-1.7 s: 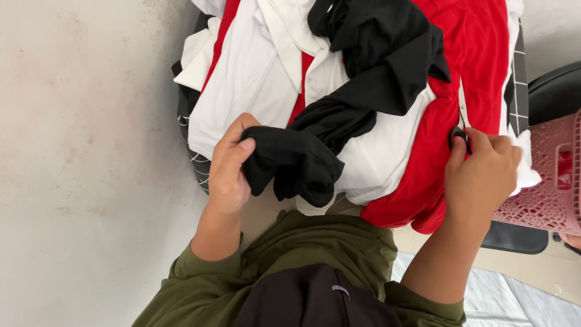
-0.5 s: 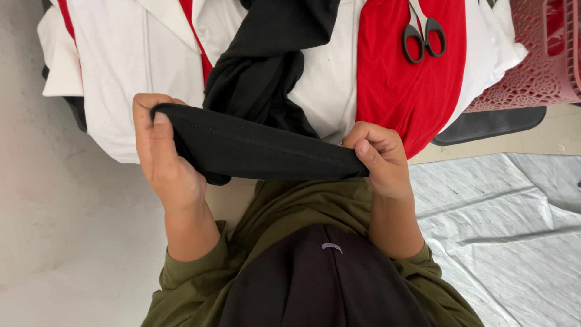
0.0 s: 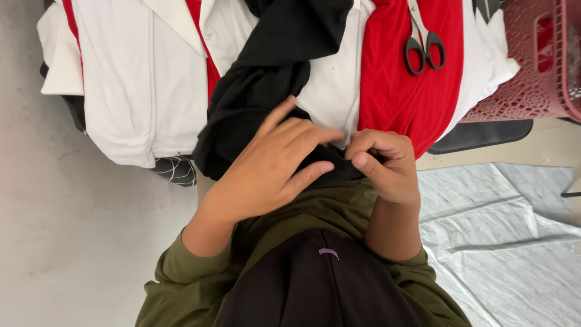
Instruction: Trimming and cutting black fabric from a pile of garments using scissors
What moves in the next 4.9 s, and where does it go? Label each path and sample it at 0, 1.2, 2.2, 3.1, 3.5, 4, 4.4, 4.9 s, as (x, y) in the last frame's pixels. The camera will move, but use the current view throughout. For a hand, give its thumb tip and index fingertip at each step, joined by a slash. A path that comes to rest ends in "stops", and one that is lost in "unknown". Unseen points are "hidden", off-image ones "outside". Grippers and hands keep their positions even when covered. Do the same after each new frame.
black garment: (263, 86) (271, 84) (273, 80) (273, 80) (272, 78) (267, 78) stops
black-handled scissors: (419, 32) (419, 32) (419, 32) (419, 32) (418, 21) (463, 79) (338, 212) (324, 209)
left hand: (321, 163)/(328, 128) (325, 175)/(322, 154) (306, 171)/(313, 156) (329, 173)/(336, 160) (300, 148)/(305, 143) (283, 138)/(285, 140) (275, 144)/(277, 143) (277, 153)/(279, 155)
right hand: (356, 156)/(355, 162) (372, 156)/(379, 162) (329, 158)/(338, 152) (338, 157)/(346, 158) (429, 42)/(436, 32) (426, 132)/(435, 100) (374, 242)/(337, 226) (361, 231)/(321, 225)

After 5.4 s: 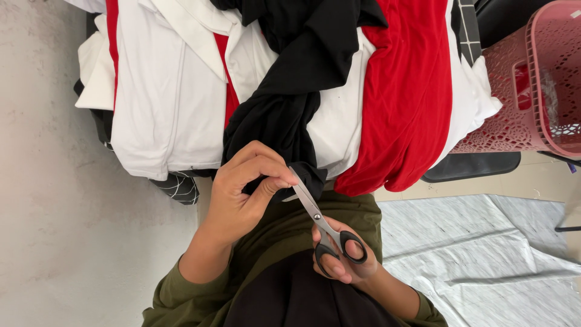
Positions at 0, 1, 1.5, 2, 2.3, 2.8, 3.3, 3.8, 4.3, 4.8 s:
black garment: (283, 102) (284, 102) (279, 113) (313, 78) (307, 79) (307, 83) (305, 93) (287, 105) stops
black-handled scissors: (321, 221) (370, 161) (399, 74) (403, 81) stops
left hand: (289, 177)/(292, 178) (254, 155)/(254, 156) (221, 162)/(223, 162) (257, 189)/(256, 187) (235, 191)/(244, 186) (289, 222)/(286, 213) (279, 197)/(290, 195) (266, 164)/(271, 180) (258, 157)/(268, 172) (229, 145)/(244, 164)
right hand: (356, 242)/(317, 238) (358, 188)/(370, 173) (406, 100)/(405, 85) (308, 219)/(301, 188) (333, 225)/(326, 222) (332, 225)/(323, 217) (343, 195)/(333, 188) (371, 175)/(357, 185) (373, 174)/(366, 191) (363, 191)/(352, 195)

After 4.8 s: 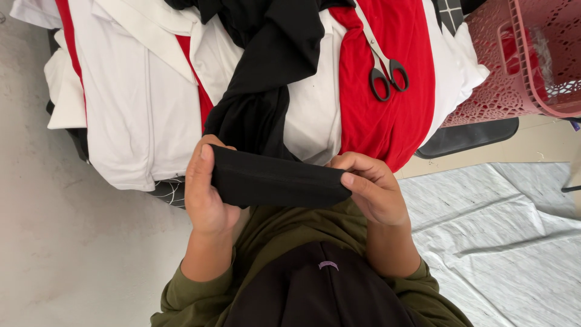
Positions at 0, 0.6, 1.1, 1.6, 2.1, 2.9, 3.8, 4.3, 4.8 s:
black-handled scissors: (380, 57) (380, 57) (380, 57) (380, 57) (381, 57) (402, 162) (381, 208) stops
left hand: (202, 147)/(221, 164) (214, 163)/(231, 173) (311, 201)/(304, 180) (316, 202)/(302, 206) (323, 182)/(333, 168) (332, 184)/(332, 147) (346, 187)/(343, 146) (347, 193)/(341, 148) (348, 195)/(340, 153)
right hand: (347, 177)/(337, 183) (359, 167)/(353, 180) (318, 168)/(323, 177) (295, 183)/(305, 179) (386, 62)/(392, 61) (399, 185)/(408, 160) (387, 222)/(394, 211) stops

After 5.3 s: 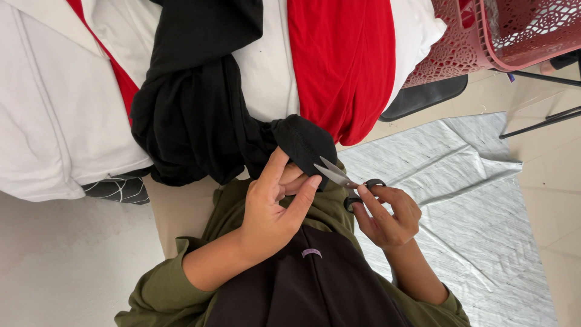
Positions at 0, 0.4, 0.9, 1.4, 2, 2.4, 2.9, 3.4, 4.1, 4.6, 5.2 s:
left hand: (315, 182)/(299, 134) (316, 183)/(301, 135) (314, 184)/(297, 137) (315, 183)/(296, 134) (320, 186)/(303, 140) (321, 188)/(306, 144) (324, 189)/(312, 147) (311, 180)/(308, 138) (312, 182)/(302, 135) (313, 183)/(301, 138) (316, 186)/(302, 141)

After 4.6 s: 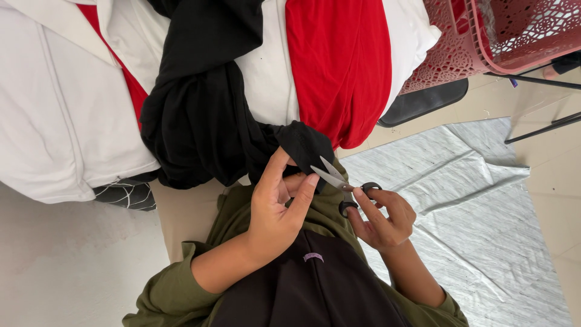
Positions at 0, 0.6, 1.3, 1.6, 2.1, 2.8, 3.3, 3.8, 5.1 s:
left hand: (312, 182)/(300, 139) (315, 185)/(301, 141) (318, 186)/(309, 147) (319, 186)/(309, 147) (312, 180)/(305, 138) (312, 180)/(303, 137) (316, 183)/(307, 140) (319, 184)/(311, 141) (321, 185)/(317, 148)

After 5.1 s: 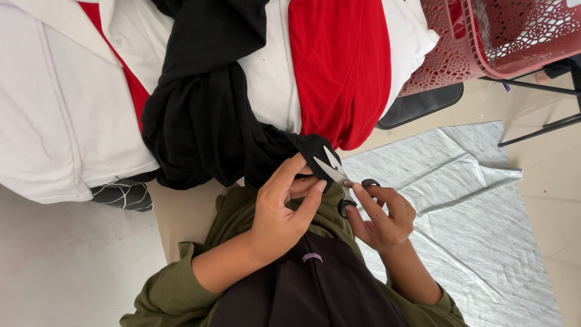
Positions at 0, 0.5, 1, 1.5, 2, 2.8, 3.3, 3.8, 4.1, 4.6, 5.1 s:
black garment: (204, 93) (204, 92) (205, 91) (204, 91) (208, 112) (234, 114) (237, 120) (239, 122) (242, 124) stops
black-handled scissors: (347, 183) (346, 183) (348, 172) (366, 167) (362, 191) (366, 199) stops
left hand: (322, 186)/(319, 149) (323, 188)/(318, 150) (321, 184)/(313, 141) (310, 177)/(284, 122) (319, 190)/(268, 130) (332, 197)/(269, 140) (335, 204)/(276, 150) (341, 208)/(280, 153) (345, 213)/(287, 157) (346, 215)/(293, 161) (351, 220)/(302, 166)
right hand: (349, 200)/(358, 185) (348, 201)/(358, 184) (352, 199)/(361, 177) (368, 201)/(360, 171) (355, 217)/(365, 191) (371, 214)/(384, 204) stops

